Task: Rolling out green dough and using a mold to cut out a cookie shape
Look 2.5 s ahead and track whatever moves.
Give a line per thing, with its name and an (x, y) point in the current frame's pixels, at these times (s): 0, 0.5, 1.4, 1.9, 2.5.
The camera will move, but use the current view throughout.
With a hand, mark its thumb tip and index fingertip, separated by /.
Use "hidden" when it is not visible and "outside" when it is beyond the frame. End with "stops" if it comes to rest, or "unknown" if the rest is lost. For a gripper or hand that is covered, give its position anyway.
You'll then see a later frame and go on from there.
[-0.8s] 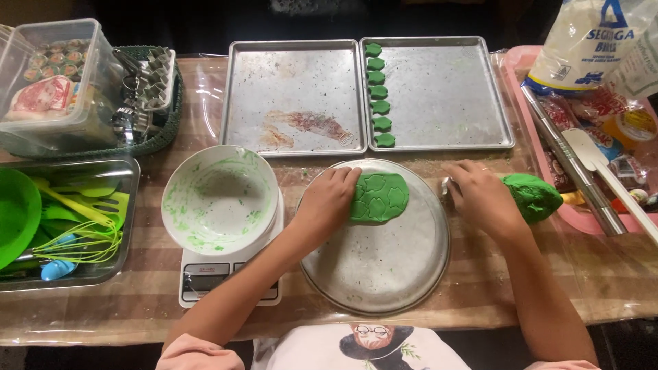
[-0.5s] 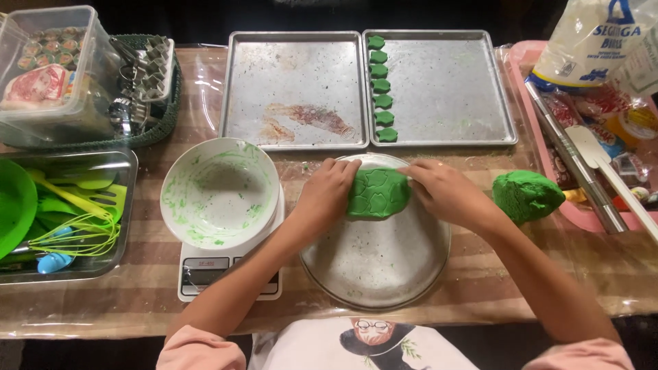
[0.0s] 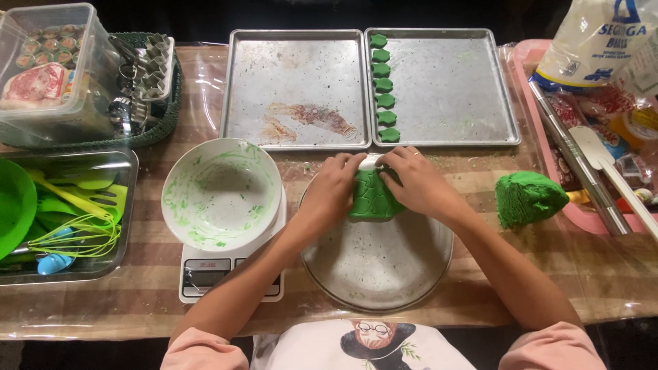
left hand: (351, 183)/(365, 159) (357, 182)/(367, 167) (351, 183)/(367, 171) (364, 195)/(370, 182) (375, 190)/(387, 167)
right hand: (383, 176)/(380, 166) (385, 174)/(381, 166) (385, 187)/(383, 186) (394, 194)/(396, 198) (378, 196)/(375, 182)

